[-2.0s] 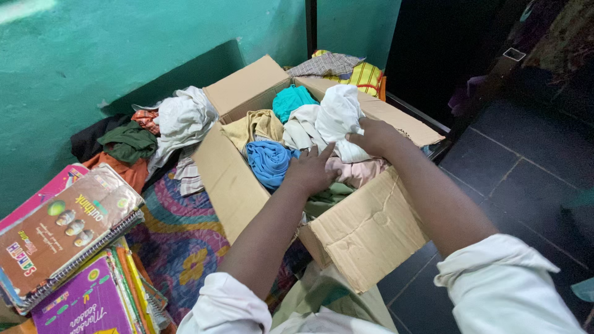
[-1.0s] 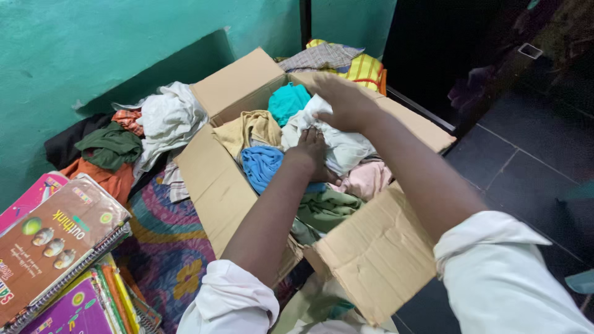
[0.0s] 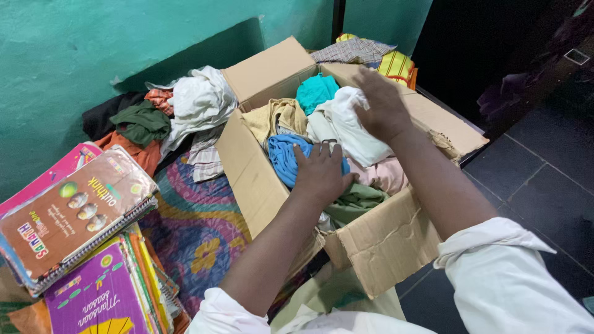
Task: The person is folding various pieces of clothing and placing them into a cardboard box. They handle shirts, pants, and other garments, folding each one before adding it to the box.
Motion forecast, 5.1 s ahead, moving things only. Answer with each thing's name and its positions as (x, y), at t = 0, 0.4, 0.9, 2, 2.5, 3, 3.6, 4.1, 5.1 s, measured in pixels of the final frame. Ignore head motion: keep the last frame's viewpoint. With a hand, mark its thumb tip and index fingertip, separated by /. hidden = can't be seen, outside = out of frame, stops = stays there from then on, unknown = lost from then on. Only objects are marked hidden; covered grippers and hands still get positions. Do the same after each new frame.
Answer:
white cloth: (357, 130) (357, 130) (371, 124) stops
white and maroon plaid garment: (206, 156) (206, 156) (206, 156) (206, 156) (206, 156) (206, 156) (205, 148) (216, 162) (256, 227)
plain cardboard box of clothes: (345, 162) (345, 162) (358, 169) (351, 158) (339, 150) (334, 148) (332, 145) (334, 146) (336, 141)
left hand: (353, 178)/(335, 145) (319, 164)/(307, 152) (311, 212)/(281, 186) (250, 176)/(242, 170) (238, 191)/(239, 181) (236, 181)/(232, 177) (234, 175)/(227, 161) (241, 186)/(242, 187) (234, 138)/(225, 120)
right hand: (349, 114)/(351, 89) (331, 125)/(337, 97) (281, 207)/(290, 168) (269, 192)/(273, 160) (268, 191)/(274, 160) (267, 190)/(275, 159) stops

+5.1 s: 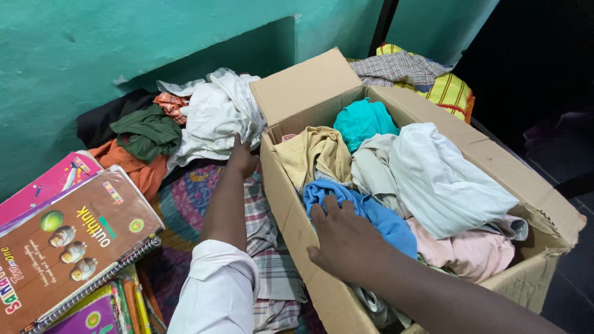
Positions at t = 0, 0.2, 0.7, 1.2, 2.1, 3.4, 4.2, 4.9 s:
white and maroon plaid garment: (269, 260) (269, 260) (269, 260) (269, 260) (285, 322) (240, 299) (236, 328) outside
white shirt with dark label: (221, 119) (222, 118) (222, 124) (228, 208) (202, 222) stops
plain cardboard box of clothes: (408, 204) (408, 203) (404, 201) (422, 225) (435, 237) (436, 255) stops
left hand: (257, 158)/(249, 135) (259, 164)/(252, 145) (255, 158)/(252, 155) (259, 302)/(258, 297) (294, 315)/(284, 267) outside/(195, 329) outside outside
right hand: (313, 255)/(323, 218) (311, 254)/(322, 219) (312, 253)/(321, 216) (314, 257)/(323, 218) (317, 256)/(324, 216) outside/(260, 309) outside/(243, 325) outside

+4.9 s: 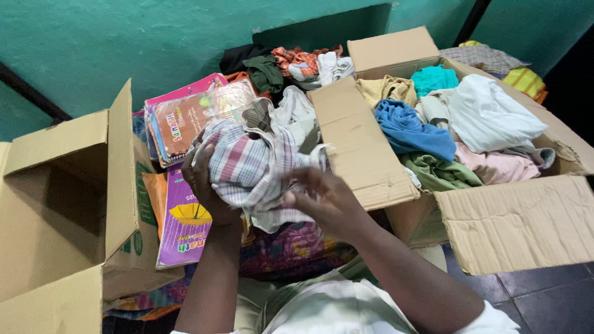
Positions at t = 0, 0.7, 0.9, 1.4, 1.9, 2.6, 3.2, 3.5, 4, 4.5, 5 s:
white and maroon plaid garment: (255, 172) (386, 124) (470, 84) (470, 123) (470, 104) (418, 65) (430, 59) (430, 60) (445, 51) (438, 57) (419, 88)
white shirt with dark label: (297, 116) (297, 116) (297, 116) (297, 116) (297, 116) (297, 116) (297, 116) (297, 116) (297, 116) (297, 116) (290, 148)
left hand: (239, 166)/(212, 148) (319, 134)/(321, 107) (365, 112)/(373, 84) (431, 156)/(427, 113) (427, 120)/(429, 86) (394, 107)/(386, 105) (403, 92)/(384, 62) (399, 106)/(376, 99) (411, 96)/(398, 82) (394, 107)/(386, 94) (294, 202)/(290, 190)
right hand: (288, 203)/(291, 179) (374, 141)/(391, 115) (439, 122)/(467, 93) (475, 151)/(494, 154) (453, 112)/(451, 95) (411, 124)/(404, 103) (409, 129)/(404, 109) (407, 129)/(403, 109) (436, 104)/(452, 89) (433, 112)/(449, 91) (391, 117)/(395, 94)

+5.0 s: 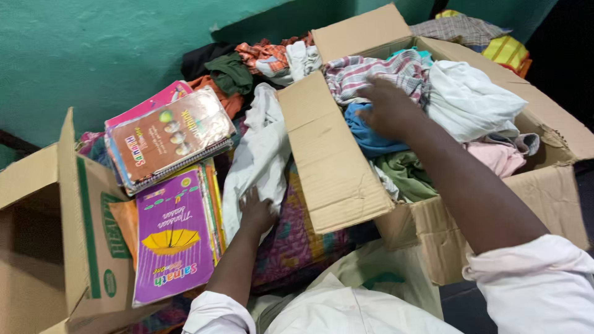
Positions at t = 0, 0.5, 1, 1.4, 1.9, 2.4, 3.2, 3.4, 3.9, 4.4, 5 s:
white shirt with dark label: (257, 162) (261, 159) (279, 164) (270, 148) (258, 136) (259, 114) (270, 188) (270, 185) (275, 186) (273, 187) (255, 173)
left hand: (275, 213)/(270, 200) (232, 158)/(234, 159) (197, 145)/(203, 136) (226, 168)/(239, 158) (169, 159)/(175, 152) (275, 187)/(254, 166) (262, 177)/(235, 156) (302, 220)/(293, 191) (305, 243)/(310, 223) (251, 152)/(247, 157) (149, 120)/(158, 136)
right hand: (360, 115)/(362, 89) (287, 231)/(291, 213) (267, 122)/(271, 137) (268, 111)/(269, 119) (288, 73)/(282, 61) (258, 73)/(243, 38) (297, 216)/(299, 206) (294, 195)/(296, 189) (291, 188)/(297, 184) (270, 197)/(278, 173) (263, 149)/(275, 157)

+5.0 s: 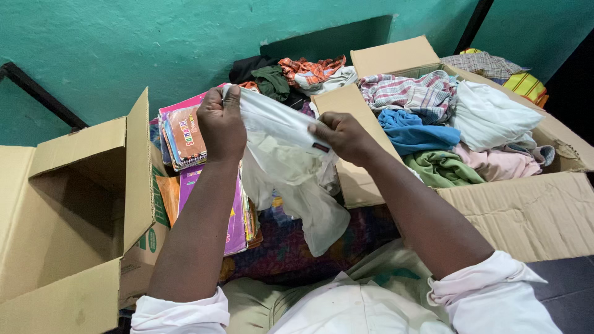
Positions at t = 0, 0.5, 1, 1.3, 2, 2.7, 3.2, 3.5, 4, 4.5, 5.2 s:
white shirt with dark label: (290, 162) (286, 168) (281, 170) (293, 178) (304, 185) (306, 169) (316, 138) (315, 132) (297, 143) (299, 159) (294, 154)
left hand: (235, 87)/(237, 102) (207, 101)/(207, 94) (196, 113)/(198, 103) (246, 141)/(241, 128) (276, 128)/(274, 115) (283, 112)/(279, 95) (330, 157)/(278, 107) (298, 137)/(286, 120) (294, 121)/(275, 96) (287, 135)/(274, 111) (278, 136)/(264, 123)
right hand: (312, 128)/(319, 138) (320, 115)/(318, 120) (327, 108)/(326, 105) (322, 105)/(317, 103) (336, 141)/(320, 131) (321, 118)/(316, 118) (329, 97)/(322, 94) (342, 87)/(331, 90) (305, 148)/(322, 94) (320, 122)/(320, 101) (310, 149)/(311, 115)

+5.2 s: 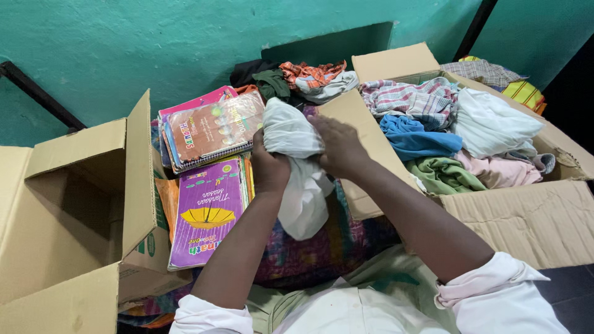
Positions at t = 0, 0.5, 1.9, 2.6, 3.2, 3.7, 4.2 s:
white shirt with dark label: (295, 158) (286, 149) (296, 142) (306, 140) (300, 136) (323, 115) (410, 90)
left hand: (279, 139)/(265, 125) (287, 127)/(269, 109) (302, 151)/(278, 126) (289, 152)/(273, 123) (280, 144)/(267, 125) (297, 126)/(288, 105) (387, 127)/(362, 88)
right hand: (311, 153)/(313, 119) (294, 176)/(297, 136) (289, 159)/(304, 123) (328, 140)/(311, 132) (338, 139)/(305, 135) (345, 127)/(316, 123) (437, 114)/(440, 90)

